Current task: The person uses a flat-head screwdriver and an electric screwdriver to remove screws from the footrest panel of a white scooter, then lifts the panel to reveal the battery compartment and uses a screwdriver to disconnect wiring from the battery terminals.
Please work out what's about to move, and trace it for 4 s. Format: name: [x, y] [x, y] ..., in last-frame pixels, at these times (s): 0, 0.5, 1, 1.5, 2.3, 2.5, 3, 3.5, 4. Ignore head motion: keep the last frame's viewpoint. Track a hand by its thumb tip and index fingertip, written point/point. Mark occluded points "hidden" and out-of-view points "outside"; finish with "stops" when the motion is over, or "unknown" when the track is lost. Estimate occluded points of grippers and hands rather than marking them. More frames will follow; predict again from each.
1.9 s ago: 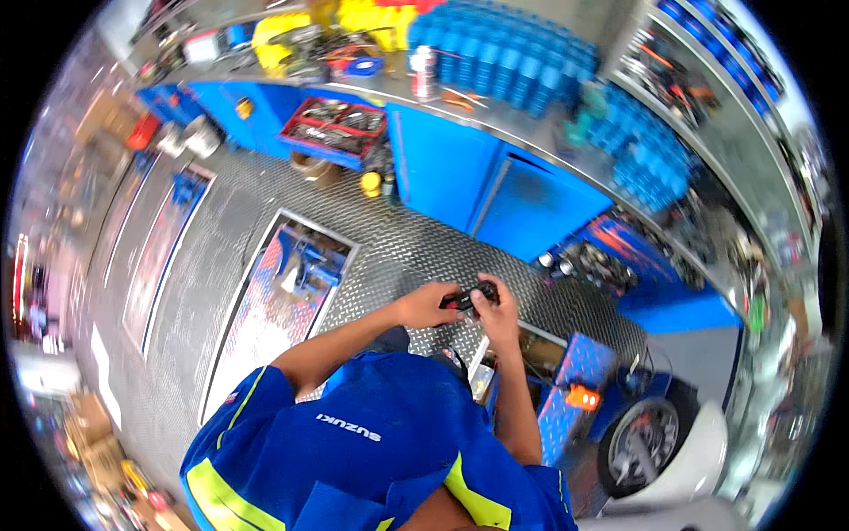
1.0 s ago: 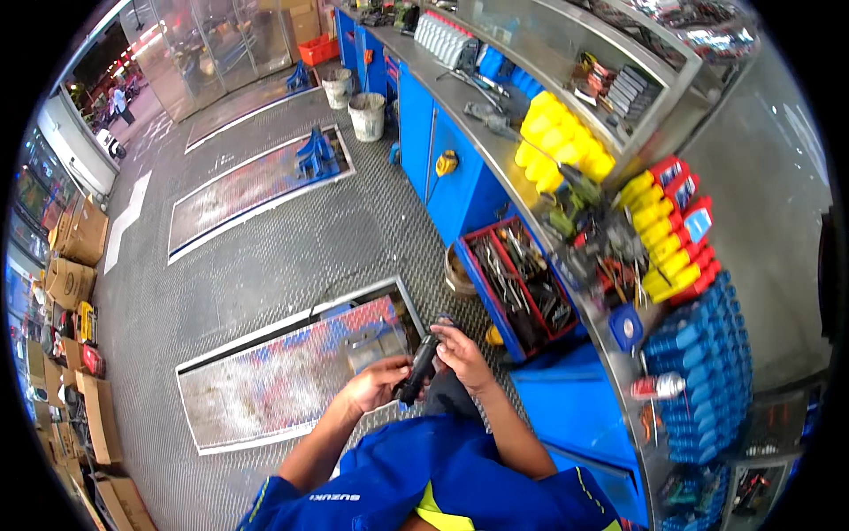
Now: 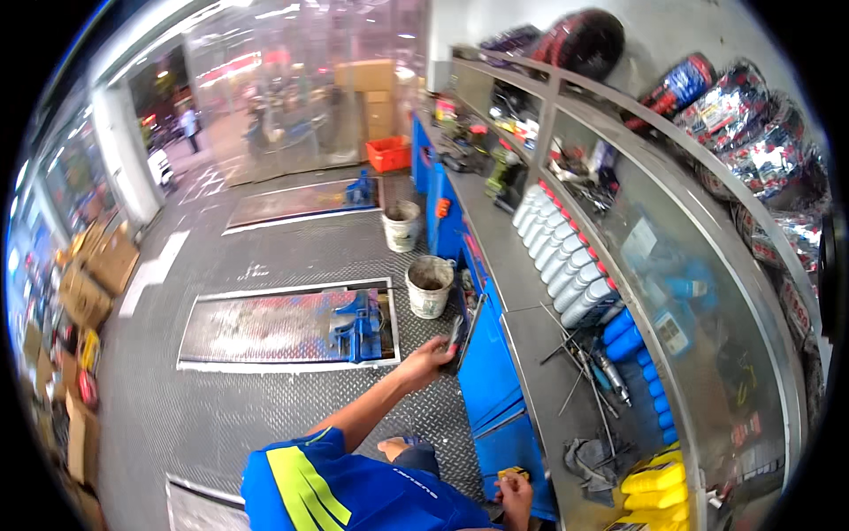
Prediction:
black flashlight: [455, 339] [582, 176] [574, 193] hidden hidden hidden hidden hidden hidden
left hand: [455, 353]/[458, 343] [581, 196]/[582, 179] [573, 202]/[573, 185] [500, 428]/[516, 415] outside outside [539, 528]/[542, 521] [565, 526]/[563, 528] outside
right hand: [504, 476]/[502, 475] [458, 474]/[470, 479] outside [317, 508]/[306, 504] outside/[298, 527] [295, 527]/[295, 521] [283, 514]/[283, 509] [309, 530]/[309, 519] outside

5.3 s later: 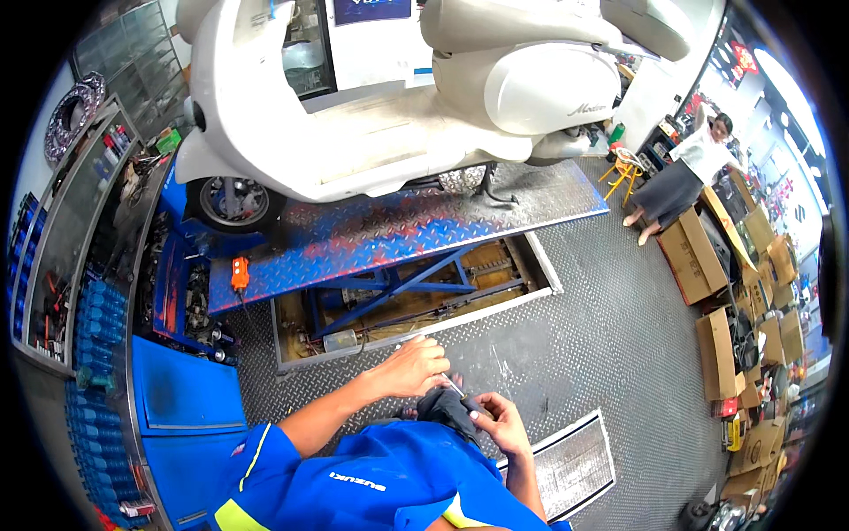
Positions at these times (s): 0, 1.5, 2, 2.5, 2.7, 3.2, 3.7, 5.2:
long black-handled screwdriver: [468, 402] [277, 476] outside outside outside outside outside hidden
left hand: [446, 385]/[436, 374] [307, 509]/[313, 509] [445, 489]/[454, 479] [393, 489]/[401, 478] [381, 502]/[381, 490] [385, 510]/[380, 501] [367, 515]/[367, 504] [449, 510]/[452, 506]
right hand: [469, 416]/[471, 404] [268, 486]/[270, 486] outside outside outside outside outside [487, 528]/[488, 522]

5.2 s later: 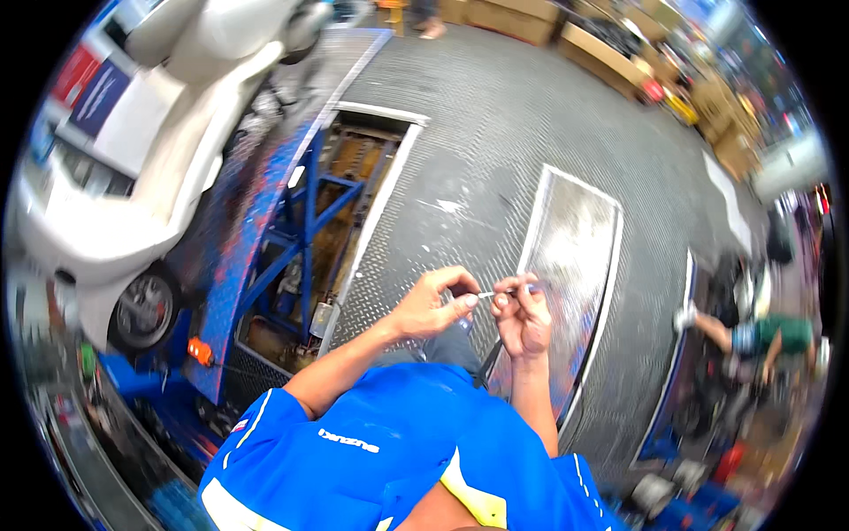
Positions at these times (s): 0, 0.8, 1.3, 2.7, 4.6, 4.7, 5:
small dark-handled flat-head screwdriver: [508, 292] [331, 109] [254, 89] [216, 80] stops
left hand: [476, 301]/[476, 297] [317, 145]/[320, 152] [185, 143]/[176, 149] [178, 151]/[171, 155] stops
right hand: [528, 286]/[521, 279] [330, 108]/[324, 113] [251, 87]/[253, 88] [213, 80]/[214, 79] stops

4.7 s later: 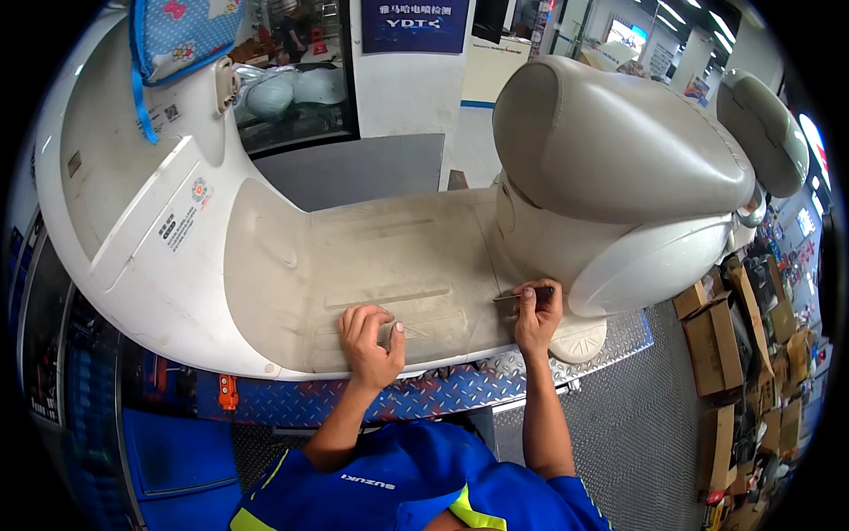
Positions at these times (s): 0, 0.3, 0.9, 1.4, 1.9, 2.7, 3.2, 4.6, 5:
small dark-handled flat-head screwdriver: [531, 293] [529, 290] [529, 290] [530, 291] [530, 291] [527, 289] [527, 290] [502, 282] [497, 279]
right hand: [528, 285]/[532, 285] [530, 284]/[533, 282] [520, 287]/[529, 283] [522, 290]/[543, 276] [524, 292]/[548, 267] [521, 290]/[546, 267] [521, 291]/[546, 267] [502, 289]/[491, 255] [499, 291]/[485, 267]

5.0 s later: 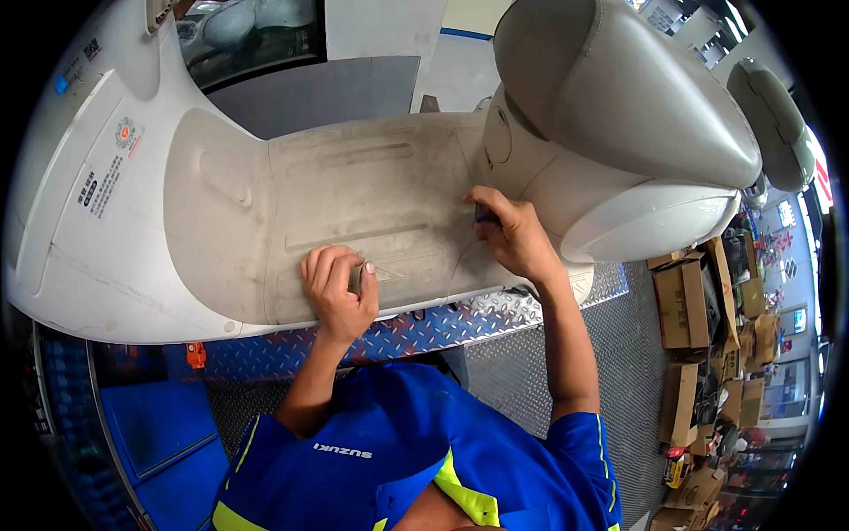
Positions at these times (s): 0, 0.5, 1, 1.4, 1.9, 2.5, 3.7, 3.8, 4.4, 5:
small dark-handled flat-head screwdriver: [483, 215] [499, 230] [493, 232] [493, 239] [490, 258] [494, 233] [489, 245] [488, 250] [487, 254] [493, 232]
left hand: [366, 265]/[360, 262] [368, 266]/[363, 263] [371, 270]/[363, 265] [364, 268]/[360, 262] [413, 246]/[411, 226] [376, 246]/[371, 228] [362, 251]/[359, 233] [373, 249]/[372, 230] [436, 241]/[439, 222] [351, 248]/[350, 228]
right hand: [484, 228]/[470, 201] [491, 236]/[499, 227] [485, 231]/[497, 232] [485, 238]/[496, 237] [485, 263]/[498, 269] [506, 236]/[495, 233] [505, 271]/[505, 263] [503, 280]/[499, 264] [499, 269]/[490, 255] [506, 236]/[495, 237]

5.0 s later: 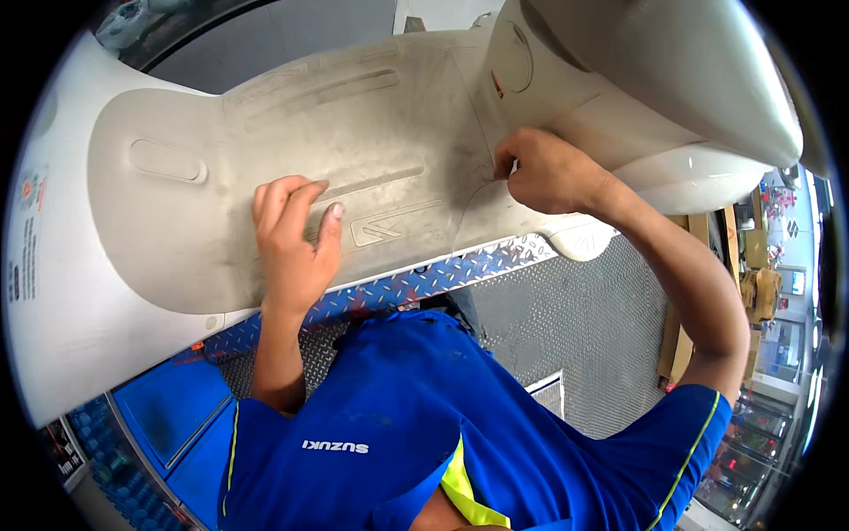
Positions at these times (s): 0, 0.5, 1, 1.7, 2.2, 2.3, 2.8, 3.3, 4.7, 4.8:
small dark-handled flat-head screwdriver: [504, 173] [501, 186] [494, 195] [492, 181] [495, 187] [502, 194] [498, 211] [492, 193] [497, 205] [493, 212]
left hand: [330, 209]/[325, 186] [313, 224]/[305, 203] [395, 197]/[401, 168] [353, 193]/[353, 164] [269, 228]/[254, 206] [268, 233]/[253, 209] [264, 229]/[252, 203] [267, 219]/[256, 195] [275, 234]/[264, 202] [276, 234]/[266, 204]
right hand: [522, 179]/[507, 179] [532, 198]/[514, 188] [518, 226]/[501, 195] [520, 193]/[504, 188] [520, 215]/[512, 199] [524, 236]/[511, 202] [506, 247]/[498, 207] [510, 222]/[498, 199] [503, 244]/[500, 204] [501, 250]/[496, 210]

